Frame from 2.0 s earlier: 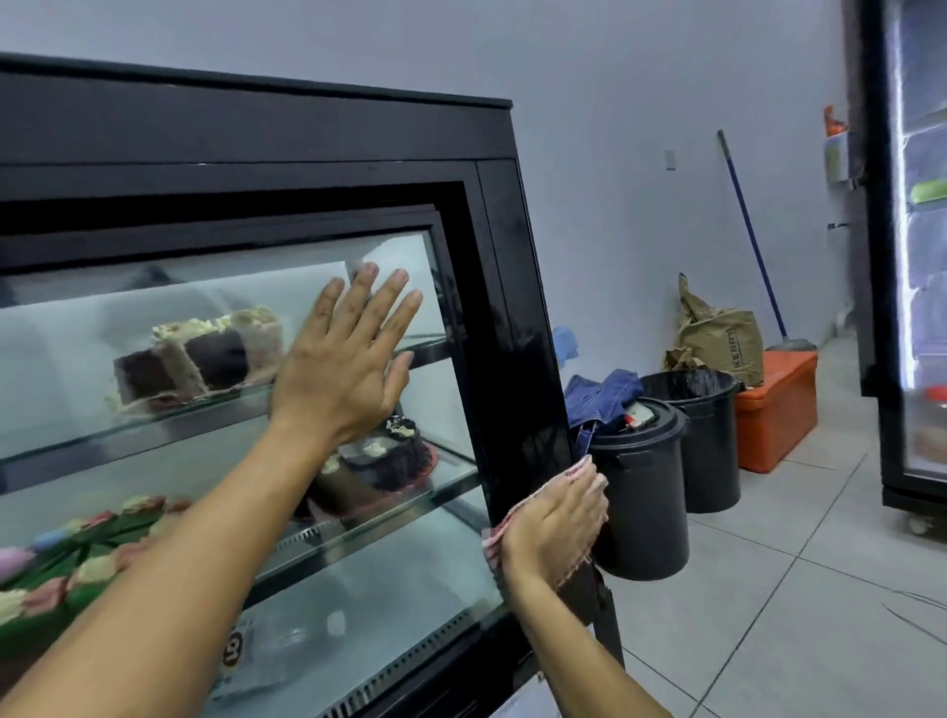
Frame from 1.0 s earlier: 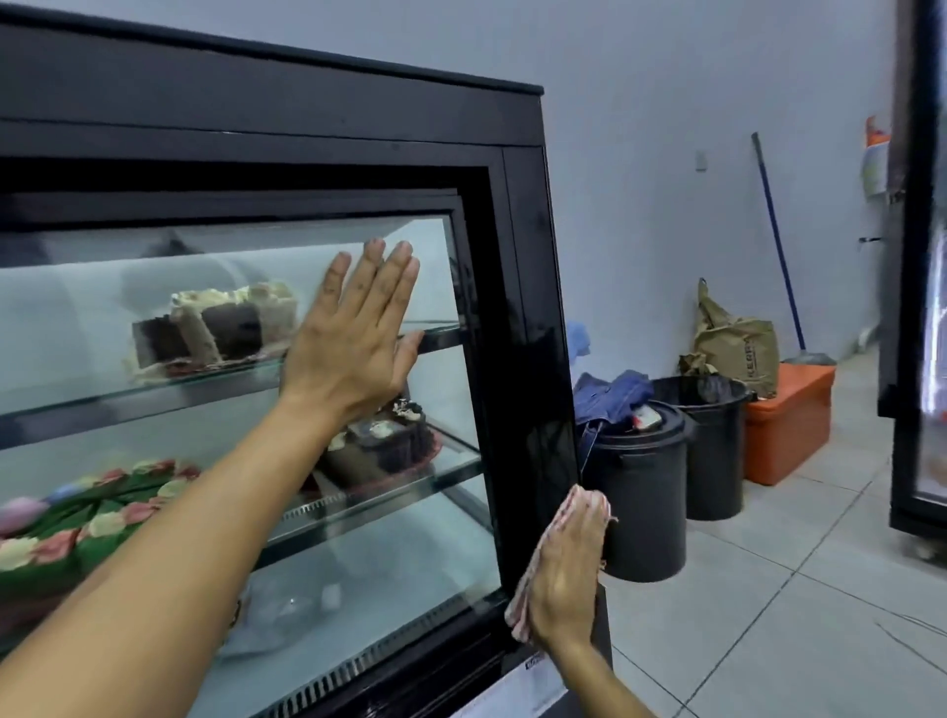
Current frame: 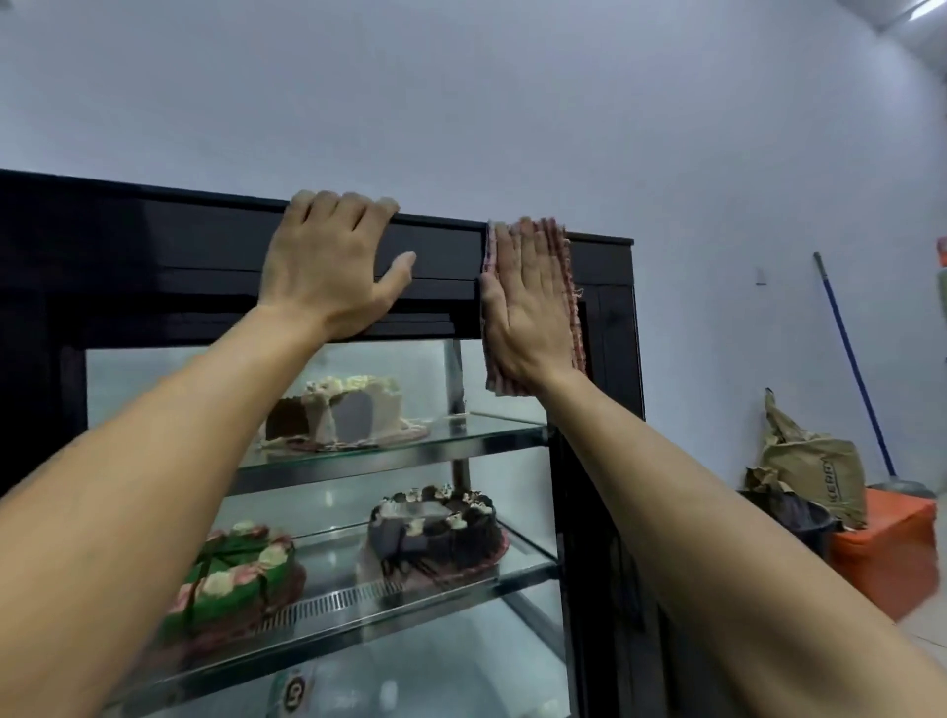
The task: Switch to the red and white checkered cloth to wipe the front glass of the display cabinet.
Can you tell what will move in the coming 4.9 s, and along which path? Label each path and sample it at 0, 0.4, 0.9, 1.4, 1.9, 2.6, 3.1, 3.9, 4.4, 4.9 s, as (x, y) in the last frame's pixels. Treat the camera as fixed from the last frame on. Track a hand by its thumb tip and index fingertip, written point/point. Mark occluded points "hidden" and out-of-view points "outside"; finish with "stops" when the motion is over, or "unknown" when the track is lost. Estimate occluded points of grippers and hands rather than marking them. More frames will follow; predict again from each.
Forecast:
red and white checkered cloth: (533, 306) (495, 159) (432, 188) (446, 214) (444, 208) (438, 235) (431, 235) (438, 242) (455, 254) (511, 272)
left hand: (406, 253)/(376, 208) (396, 163)/(373, 207) (412, 167)/(407, 199) (439, 250)/(432, 225) (411, 181)/(405, 199) (413, 241)/(398, 247) (412, 235)/(397, 236) (378, 251)/(385, 259) (416, 218)/(412, 240) (530, 254)/(489, 257)
right hand: (493, 275)/(507, 227) (462, 118)/(477, 78) (451, 168)/(444, 193) (524, 227)/(486, 219) (470, 199)/(460, 205) (453, 214)/(453, 218) (460, 231)/(453, 232) (446, 237)/(406, 243) (466, 241)/(421, 244) (516, 255)/(482, 263)

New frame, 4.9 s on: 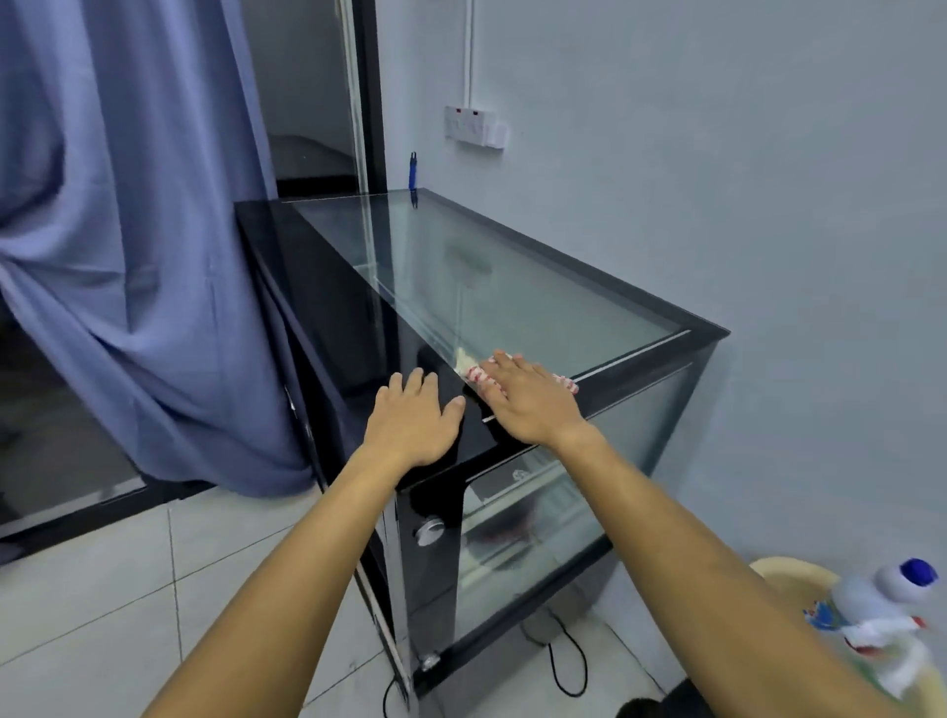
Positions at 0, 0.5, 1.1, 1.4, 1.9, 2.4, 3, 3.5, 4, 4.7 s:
red and white checkered cloth: (518, 383) (536, 412) (549, 425) (540, 426) (541, 448) (468, 502) (490, 484) (444, 539) (508, 468) (550, 448)
left hand: (457, 396)/(429, 373) (477, 437)/(446, 405) (493, 435)/(439, 421) (465, 452)/(451, 411) (448, 503)/(433, 480) (456, 565)/(439, 543) (453, 568)/(438, 549) (450, 565)/(431, 549) (459, 569)/(440, 548) (453, 501)/(438, 480)
right hand: (484, 379)/(483, 358) (504, 421)/(495, 391) (540, 464)/(534, 414) (503, 459)/(533, 419) (516, 465)/(537, 428) (443, 527)/(440, 498) (472, 508)/(457, 478) (433, 563)/(401, 569) (488, 493)/(476, 463) (527, 465)/(551, 427)

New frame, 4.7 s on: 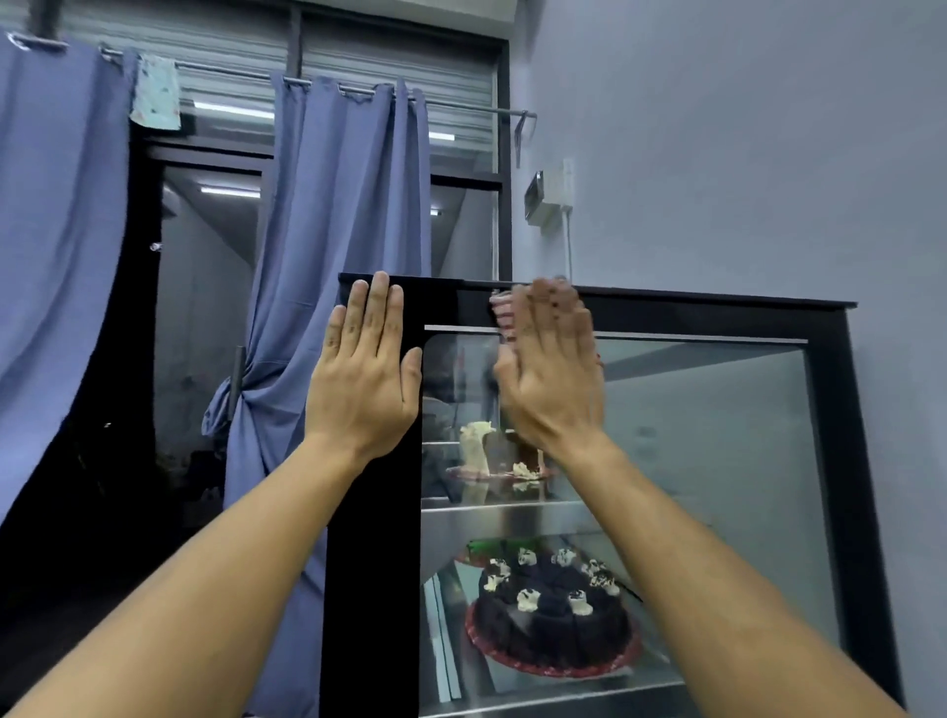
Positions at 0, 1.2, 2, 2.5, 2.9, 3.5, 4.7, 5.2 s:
red and white checkered cloth: (540, 326) (643, 330) (830, 350) (760, 338) (771, 351) (843, 355) (695, 383) (550, 384)
left hand: (408, 352)/(385, 289) (423, 360)/(405, 297) (426, 362)/(404, 297) (431, 367)/(407, 295) (435, 372)/(407, 298) (436, 371)/(406, 297) (422, 363)/(406, 300) (385, 346)/(431, 309)
right hand: (512, 349)/(533, 288) (623, 351)/(623, 300) (812, 323)/(836, 313) (725, 336)/(746, 290) (741, 322)/(786, 305) (817, 323)/(841, 306) (663, 362)/(702, 332) (505, 391)/(530, 336)

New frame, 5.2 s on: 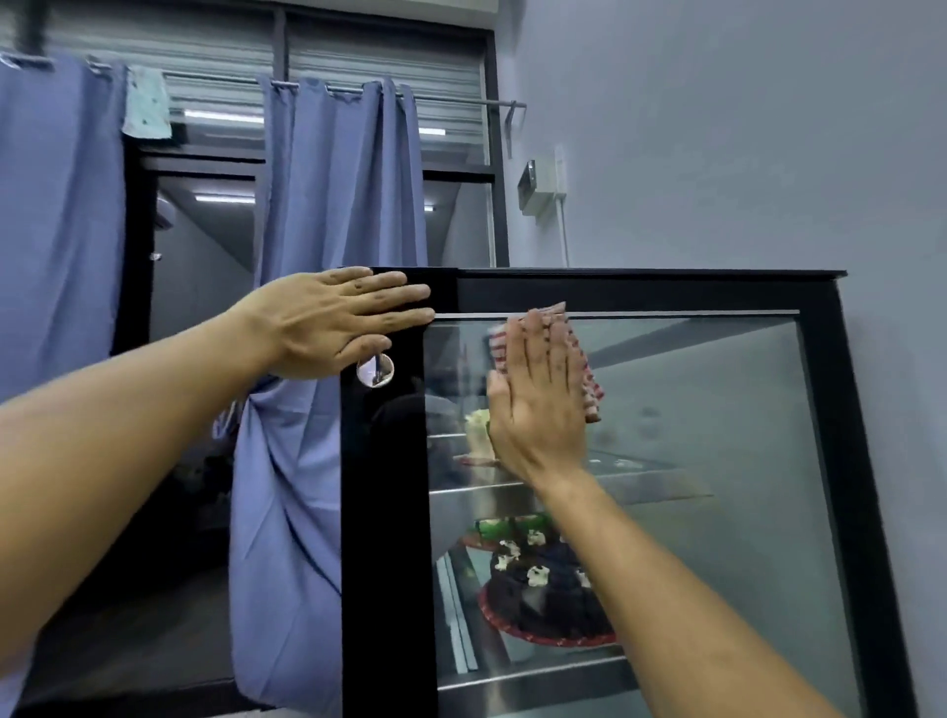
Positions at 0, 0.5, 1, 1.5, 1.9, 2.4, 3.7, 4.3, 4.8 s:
red and white checkered cloth: (546, 366) (411, 396) (396, 400) (472, 392) (652, 389) (736, 363) (809, 352) (741, 335) (801, 398)
left hand: (384, 335)/(427, 298) (382, 332)/(418, 287) (379, 325)/(417, 285) (414, 331)/(414, 286) (425, 363)/(404, 305) (424, 366)/(402, 309) stops
right hand: (503, 374)/(525, 319) (369, 447)/(359, 379) (365, 452)/(335, 397) (442, 429)/(438, 365) (623, 362)/(662, 332) (713, 343)/(749, 313) (788, 333)/(812, 308) (709, 326)/(729, 288) (757, 356)/(807, 351)

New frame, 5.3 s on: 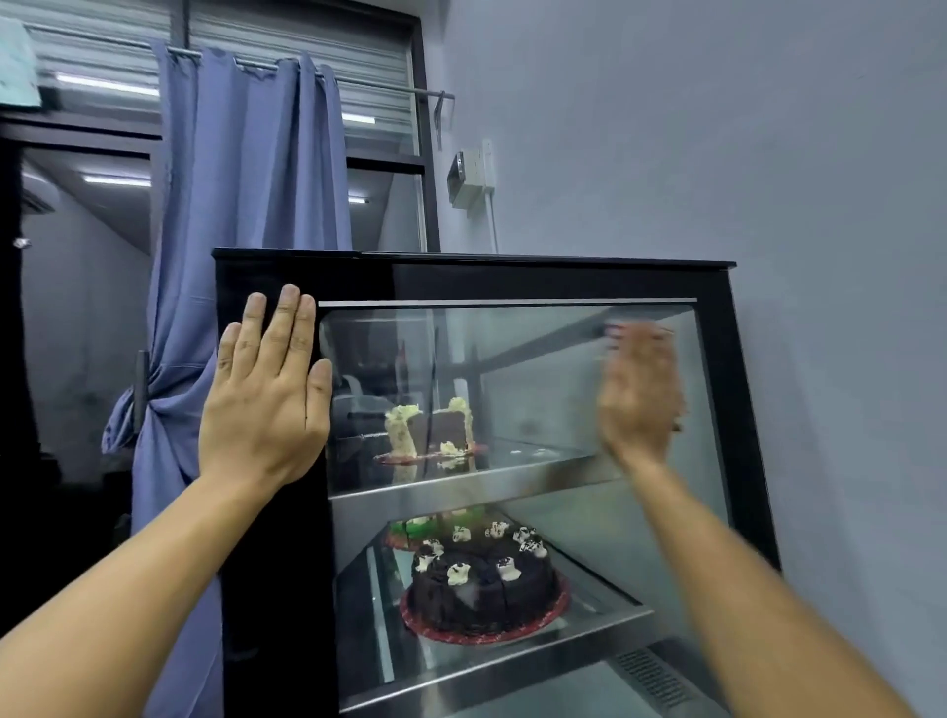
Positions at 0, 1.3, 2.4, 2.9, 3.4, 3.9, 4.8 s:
red and white checkered cloth: (644, 370) (361, 406) (368, 550) (565, 441) (737, 424) (530, 399) (722, 466)
left hand: (318, 364)/(295, 301) (301, 357)/(307, 295) (307, 390)/(299, 321) (321, 411)/(292, 347) stops
right hand: (619, 360)/(638, 331) (311, 445)/(309, 377) (338, 617)/(302, 562) (529, 421)/(573, 390) (728, 402)/(755, 391) (507, 418)/(514, 361) (707, 445)/(742, 442)

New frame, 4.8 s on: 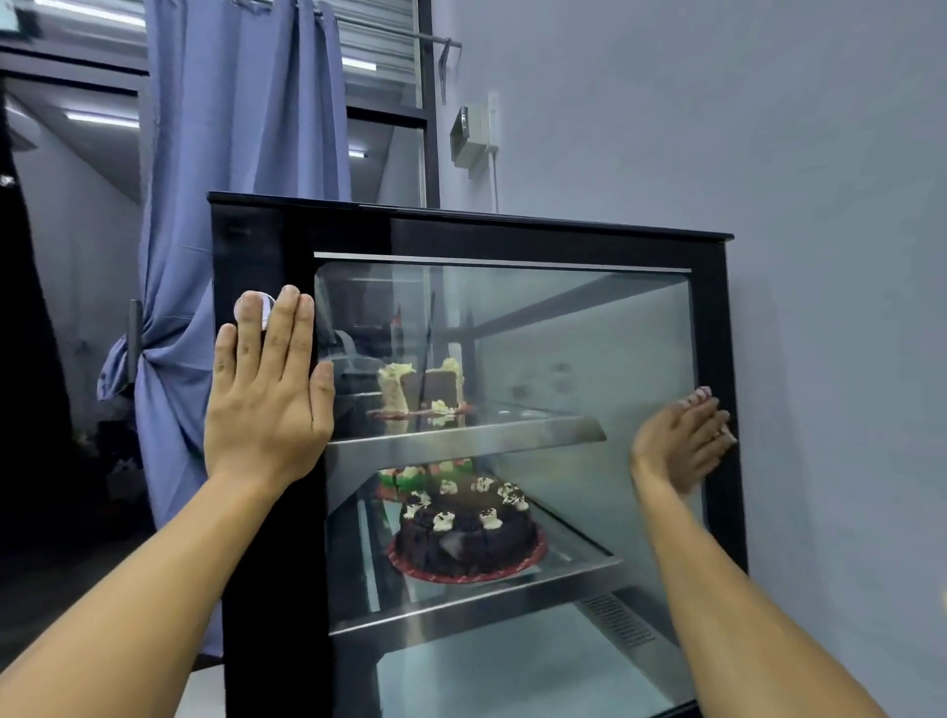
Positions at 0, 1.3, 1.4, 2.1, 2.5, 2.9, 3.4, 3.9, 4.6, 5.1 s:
red and white checkered cloth: (700, 432) (643, 405) (582, 373) (359, 452) (272, 549) (296, 685) (366, 473) (549, 386) (680, 423) (604, 395)
left hand: (318, 363)/(290, 298) (316, 364)/(289, 299) (316, 366)/(288, 302) (279, 339)/(299, 280) (277, 338)/(301, 275) (289, 344)/(298, 275) (295, 347)/(294, 275) (300, 421)/(278, 354) (305, 448)/(278, 385) (322, 459)/(299, 393)
right hand: (687, 412)/(722, 411) (618, 380)/(656, 361) (557, 380)/(578, 334) (339, 487)/(309, 433) (248, 591)/(197, 548) outside/(220, 712) (337, 503)/(339, 439) (528, 390)/(544, 342) (665, 405)/(696, 390) (580, 394)/(605, 353)

